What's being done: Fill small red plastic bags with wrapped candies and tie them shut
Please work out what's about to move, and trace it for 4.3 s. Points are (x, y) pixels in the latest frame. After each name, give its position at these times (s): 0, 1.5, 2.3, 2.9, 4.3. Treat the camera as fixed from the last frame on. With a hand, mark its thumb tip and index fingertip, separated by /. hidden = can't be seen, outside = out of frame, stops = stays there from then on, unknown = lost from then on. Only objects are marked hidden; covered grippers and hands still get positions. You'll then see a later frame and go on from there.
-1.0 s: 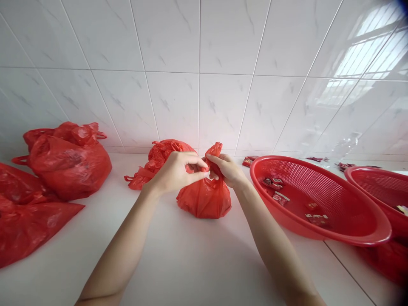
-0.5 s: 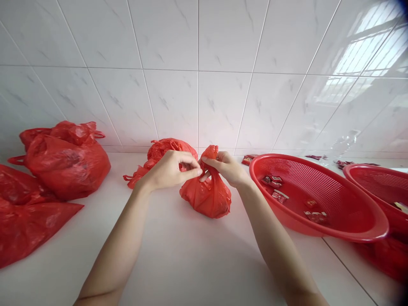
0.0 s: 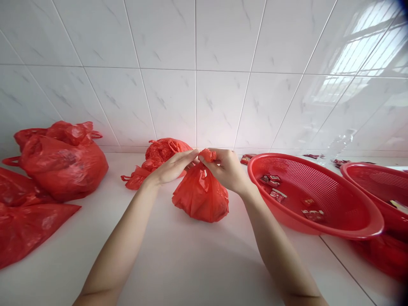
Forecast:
small filled red plastic bag: (201, 196) (188, 185) (188, 186) (193, 192) (196, 188)
left hand: (199, 151)/(206, 166) (186, 151)/(181, 158) (183, 159)/(178, 165) (201, 149)/(201, 158) (192, 143)/(194, 138)
right hand: (204, 157)/(206, 169) (210, 187)/(219, 185) (214, 194)/(218, 192) (208, 146)/(211, 159) (196, 164)/(194, 170)

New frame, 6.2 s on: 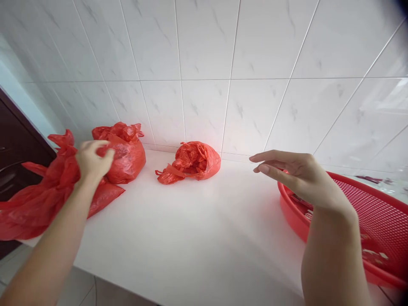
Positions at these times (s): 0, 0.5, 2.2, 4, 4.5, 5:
thin red plastic bag with loop handles: (170, 175) (188, 172) hidden (234, 208) (219, 199) (222, 195)
left hand: (116, 152)/(111, 145) (192, 171)/(185, 157) unknown
right hand: (261, 168)/(253, 162) (251, 178)/(243, 173) (244, 169)/(242, 145) (243, 207)/(229, 196) (235, 198)/(228, 204) (247, 205)/(242, 202)

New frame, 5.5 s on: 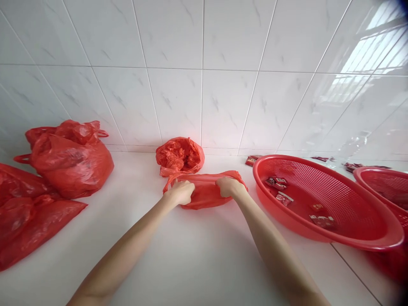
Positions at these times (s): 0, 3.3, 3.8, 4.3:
left hand: (183, 199)/(188, 202) outside stops
right hand: (227, 194)/(220, 192) (270, 184)/(269, 183) unknown

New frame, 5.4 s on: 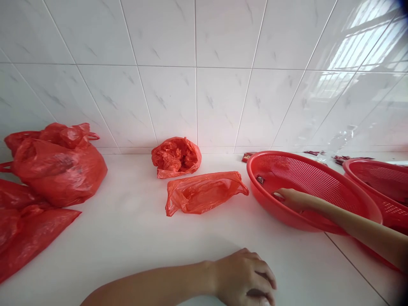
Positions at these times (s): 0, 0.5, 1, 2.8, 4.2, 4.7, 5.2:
handful of wrapped candies: hidden hidden (282, 177) (203, 205) stops
left hand: outside/(271, 305) outside/(270, 305) outside/(271, 305) (181, 207)/(186, 172) (200, 205)/(199, 184) (202, 196)/(200, 190) (200, 195)/(198, 190)

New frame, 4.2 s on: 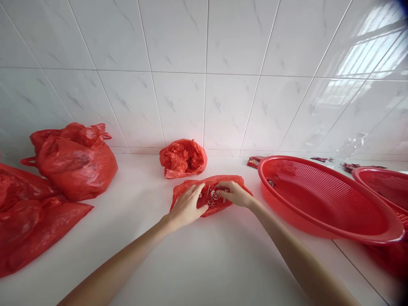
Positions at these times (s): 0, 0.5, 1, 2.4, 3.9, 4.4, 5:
red and white candy packet: (213, 195) (213, 196) (213, 196) (214, 200) (206, 204) stops
small candy with black and white label: hidden hidden hidden hidden hidden (230, 197) (223, 191)
left hand: (206, 205)/(206, 185) (209, 196)/(207, 191) (207, 195)/(205, 191) (211, 200)/(204, 207) (203, 191)/(199, 201) (201, 188)/(195, 198) (205, 191)/(202, 200)
right hand: (217, 191)/(217, 196) (218, 200)/(215, 191) (220, 195)/(215, 194) (218, 201)/(216, 198) (231, 198)/(226, 189) (228, 201)/(227, 195) (228, 188)/(224, 192)

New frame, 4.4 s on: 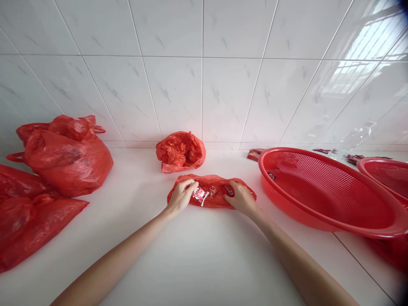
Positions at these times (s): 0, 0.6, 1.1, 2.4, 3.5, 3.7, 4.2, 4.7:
red and white candy packet: (200, 196) (203, 197) (209, 210) (205, 210) (211, 185) (213, 183) hidden hidden
small candy with black and white label: (229, 190) (220, 186) (214, 193) (218, 188) (229, 183) (227, 181) (224, 183) (223, 183)
left hand: (198, 183)/(191, 193) (202, 185)/(199, 195) (209, 192)/(211, 196) (204, 193)/(206, 194) (207, 180)/(207, 180) (210, 188)/(209, 186) (208, 196)/(213, 183) (211, 193)/(213, 184)
right hand: (226, 195)/(225, 189) (226, 182)/(222, 186) (218, 188)/(215, 192) (219, 187)/(216, 189) (230, 182)/(226, 187) (229, 182)/(225, 186) (225, 183)/(224, 182) (223, 184)/(223, 185)

